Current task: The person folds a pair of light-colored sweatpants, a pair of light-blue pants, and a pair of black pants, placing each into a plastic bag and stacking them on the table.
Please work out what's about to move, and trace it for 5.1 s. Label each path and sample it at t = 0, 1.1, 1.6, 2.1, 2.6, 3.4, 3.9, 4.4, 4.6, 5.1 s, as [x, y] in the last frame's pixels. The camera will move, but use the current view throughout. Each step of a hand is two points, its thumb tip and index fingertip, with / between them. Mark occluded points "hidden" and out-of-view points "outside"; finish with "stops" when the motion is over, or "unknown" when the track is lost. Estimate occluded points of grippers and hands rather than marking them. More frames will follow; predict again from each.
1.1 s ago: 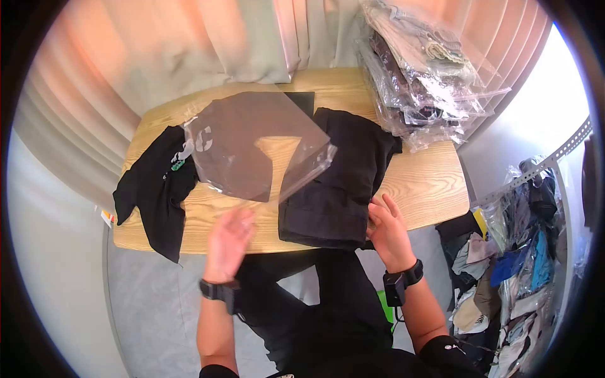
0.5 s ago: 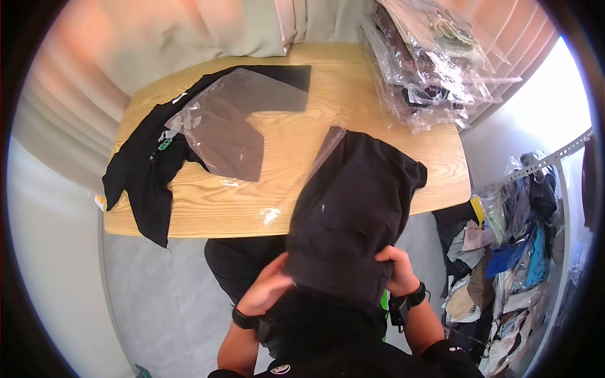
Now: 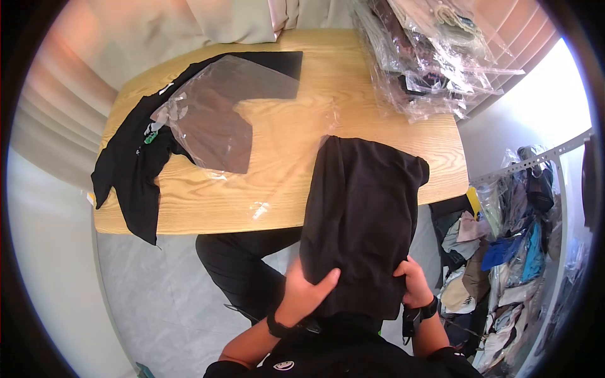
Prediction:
folded black pants: [361, 225] [372, 226] [344, 231] [329, 216] [348, 146] [338, 192] [337, 204] [335, 182] [331, 167] [327, 135]
clear plastic bag: [248, 137] [246, 131] [284, 133] [304, 144] [348, 135] [337, 143] stops
left hand: [339, 271]/[325, 247] [269, 190]/[275, 170] [280, 200]/[289, 182] [323, 250]/[345, 234] [351, 283]/[375, 271] [317, 259]/[320, 243] [329, 262]/[336, 238] [342, 254]/[347, 234] [332, 247]/[339, 230] [332, 245]/[344, 216]
right hand: [399, 270]/[383, 249] [378, 281]/[382, 248] [372, 299]/[365, 266] [352, 287]/[351, 245] [359, 219]/[384, 173] [386, 198]/[376, 195] [384, 263]/[369, 235] [373, 227]/[376, 202] [370, 205]/[376, 180] [367, 160]/[387, 131]

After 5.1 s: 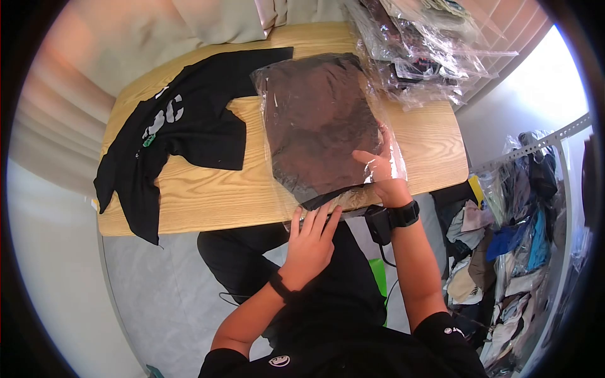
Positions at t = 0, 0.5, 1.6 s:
folded black pants: [320, 128] [322, 132] outside
clear plastic bag: [326, 132] [322, 131] outside
left hand: [329, 237]/[340, 208] [327, 230]/[326, 197] [309, 206]/[308, 189]
right hand: [360, 151]/[380, 120] [381, 227]/[392, 205] outside

